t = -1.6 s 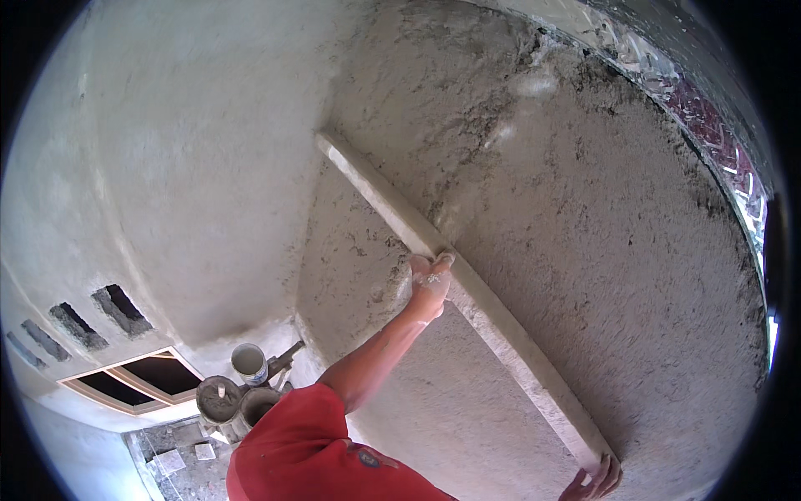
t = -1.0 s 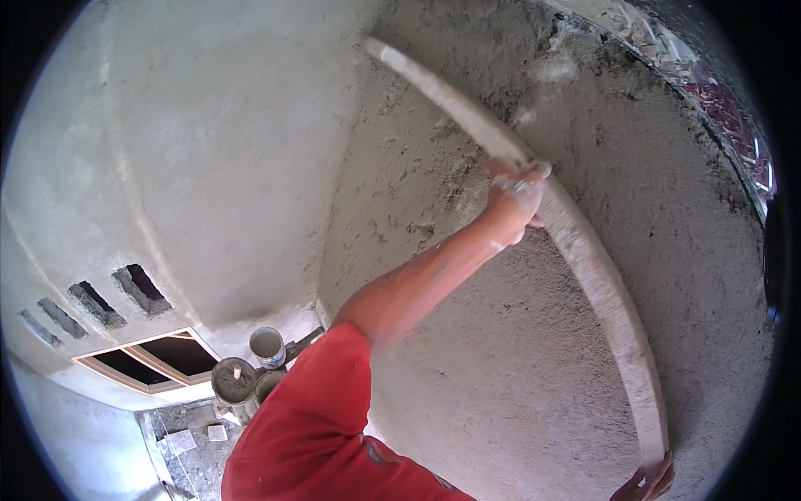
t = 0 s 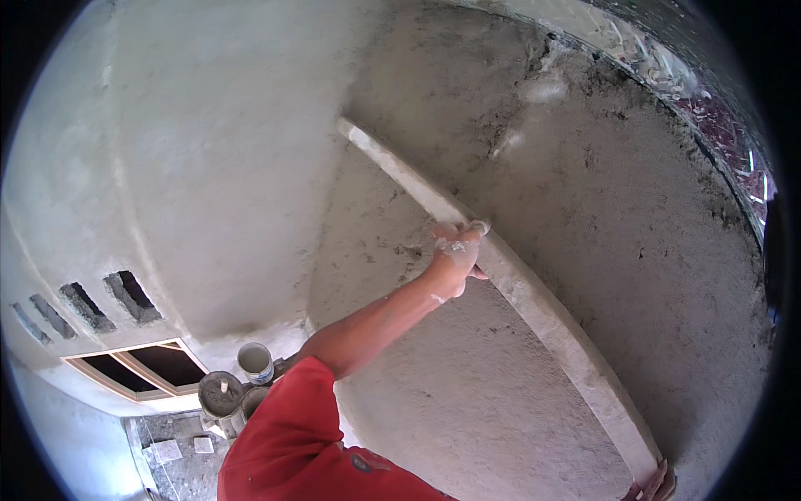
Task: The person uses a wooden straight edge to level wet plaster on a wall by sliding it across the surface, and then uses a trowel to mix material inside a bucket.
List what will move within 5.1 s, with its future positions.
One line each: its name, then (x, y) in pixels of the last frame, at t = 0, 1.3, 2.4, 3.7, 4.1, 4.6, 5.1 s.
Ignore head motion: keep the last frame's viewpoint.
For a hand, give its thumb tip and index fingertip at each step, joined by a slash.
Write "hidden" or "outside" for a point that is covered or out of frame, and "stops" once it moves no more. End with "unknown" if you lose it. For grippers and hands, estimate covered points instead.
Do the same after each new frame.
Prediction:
long wooden straight edge: (498, 259) (531, 246) (515, 251) (586, 216) (575, 210) (613, 170) (640, 273)
left hand: (486, 223)/(478, 236) (513, 209)/(500, 220) (496, 208)/(492, 223) (566, 155)/(552, 164) (557, 157)/(533, 164) (587, 106)/(551, 111) (631, 218)/(617, 224)
right hand: (640, 480)/(668, 459) (653, 479)/(682, 464) (641, 480)/(671, 460) (658, 481)/(689, 464) (665, 472)/(695, 458) (677, 462)/(706, 450) outside

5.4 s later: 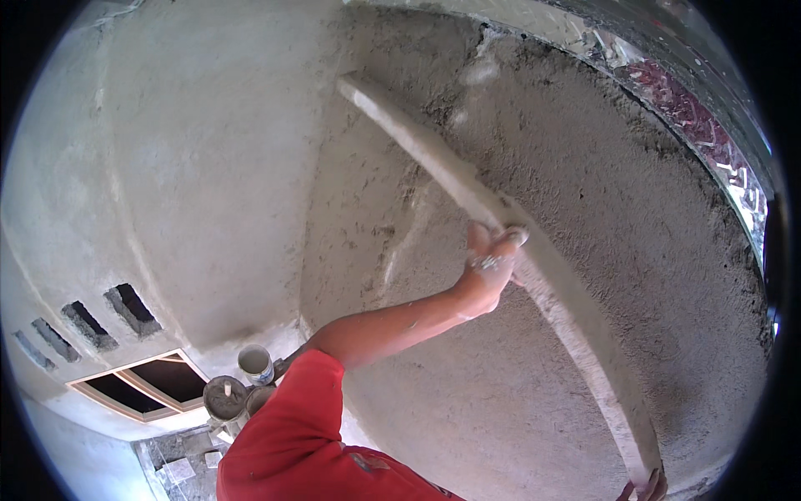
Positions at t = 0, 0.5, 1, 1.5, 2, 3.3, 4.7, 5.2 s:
long wooden straight edge: (536, 261) (435, 351) (429, 356) (436, 313) (441, 268) (533, 177) (410, 465) (384, 475)
left hand: (519, 231)/(503, 229) (404, 325)/(401, 322) (393, 320)/(396, 320) (403, 274)/(407, 278) (416, 234)/(420, 240) (511, 117)/(503, 126) (346, 413)/(371, 421) (323, 425)/(343, 425)
right hand: (634, 477)/(657, 467) (595, 500)/(617, 480) (571, 493)/(588, 476) (575, 460)/(589, 440) (586, 452)/(603, 433) (636, 436)/(657, 422) outside outside

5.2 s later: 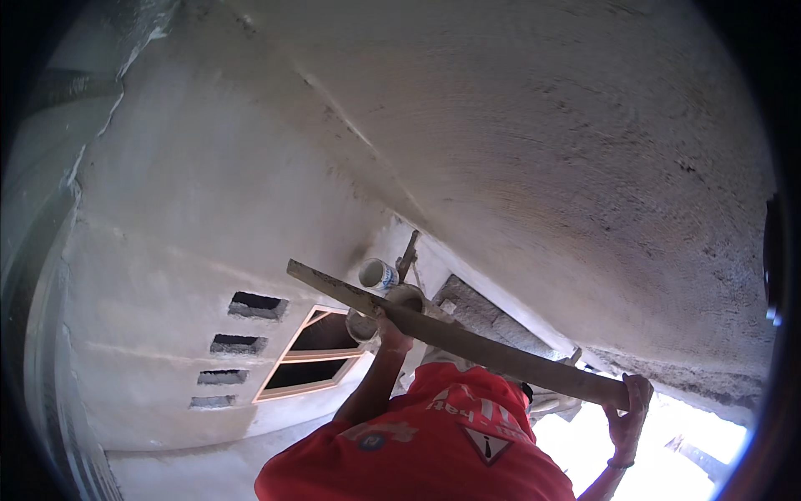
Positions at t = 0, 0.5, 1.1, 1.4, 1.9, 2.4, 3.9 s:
long wooden straight edge: (436, 333) (405, 325) (390, 306) stops
left hand: (386, 301)/(406, 293) (378, 313)/(393, 303) (360, 303)/(371, 297) (362, 307)/(371, 299) (360, 300)/(372, 296) (363, 294)/(377, 292) (400, 297)/(410, 294)
right hand: (604, 404)/(630, 377) (611, 360)/(622, 348) (581, 307)/(585, 298) (586, 289)/(593, 296) (569, 297)/(582, 318) (581, 315)/(588, 334) (450, 330)/(458, 201)

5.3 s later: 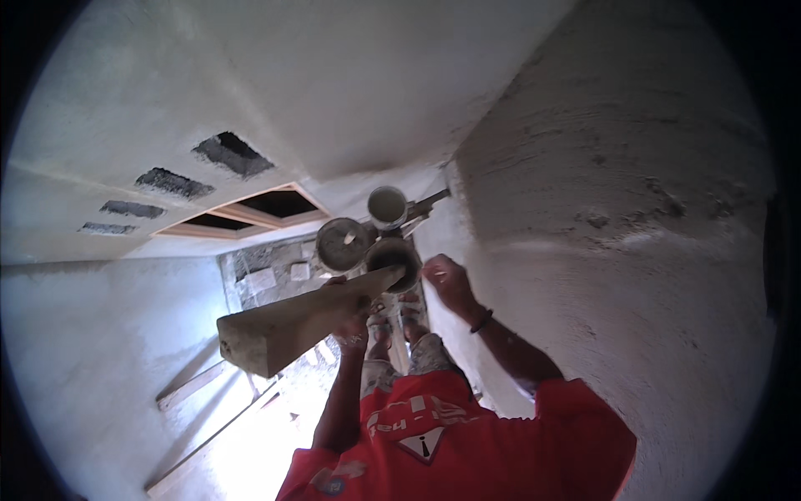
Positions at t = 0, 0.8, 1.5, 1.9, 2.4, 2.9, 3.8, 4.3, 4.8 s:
long wooden straight edge: (338, 306) (342, 338) (331, 348) (335, 338) (348, 307) (369, 292) (348, 293) (337, 303) (349, 307)
wooden-handled metal trowel: (348, 239) (343, 242) (372, 242) (407, 266) (398, 303) (405, 294) (393, 304) (411, 262) (413, 274)
left hand: (370, 299)/(345, 283) (342, 360)/(329, 355) (349, 362)/(336, 356) (355, 351)/(343, 343) (356, 319)/(326, 303) (308, 376)/(265, 309) (239, 455)/(193, 356) (207, 482)/(160, 376) (184, 493)/(140, 375)
right hand: (421, 276)/(429, 269) (344, 241)/(348, 227) (395, 247)/(398, 247) (426, 293)/(428, 288) (428, 334)/(422, 315) (420, 312)/(419, 296) (415, 325)/(411, 304) (413, 293)/(416, 280) (419, 289)/(418, 285)

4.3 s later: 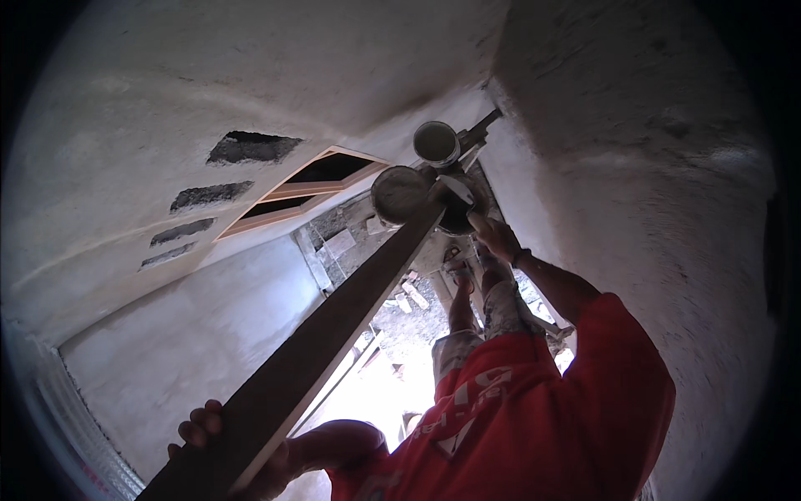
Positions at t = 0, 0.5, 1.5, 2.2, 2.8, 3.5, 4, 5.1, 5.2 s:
long wooden straight edge: (350, 311) (351, 329) (200, 483) (209, 456) (241, 406) (546, 347) (633, 362) (598, 399) (596, 408)
wooden-handled metal trowel: (468, 204) (476, 215) (463, 222) (480, 231) (453, 213) (586, 319) (578, 342) (559, 421) (562, 438)
left hand: outside/(177, 437) outside/(153, 448) unknown
right hand: (478, 240)/(478, 224) (485, 232)/(484, 227) (497, 243)/(487, 218) (498, 257)/(501, 234) (470, 260)/(483, 246) (574, 322)/(572, 332) (594, 323)/(587, 326) (552, 423)/(554, 415) (554, 438)/(558, 431)

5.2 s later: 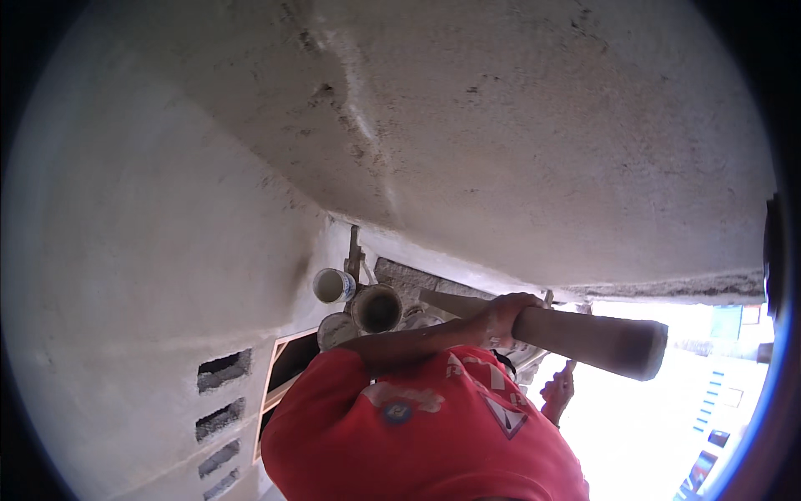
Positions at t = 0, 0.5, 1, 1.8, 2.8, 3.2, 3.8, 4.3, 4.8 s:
long wooden straight edge: (532, 324) (636, 364) (669, 384) (671, 373) (670, 323) (692, 318) (651, 323) stops
wooden-handled metal trowel: (571, 366) (689, 351) (698, 399) (677, 392) (662, 311) (667, 320) (555, 380) (541, 320) (518, 295)
left hand: (533, 330)/(541, 311) (577, 367)/(600, 352) (587, 359)/(615, 330) (434, 287)/(430, 273) (408, 313)/(405, 309) (412, 303)/(409, 299) (404, 305)/(398, 299) (387, 320)/(378, 315) (373, 354)/(365, 354)
right hand: (562, 373)/(563, 365) (599, 390)/(621, 379) (644, 400)/(658, 399) (641, 377)/(647, 380) (644, 294)/(651, 300) (649, 299)/(657, 307) (543, 379)/(545, 376) (539, 333)/(535, 332) (525, 313)/(520, 309)

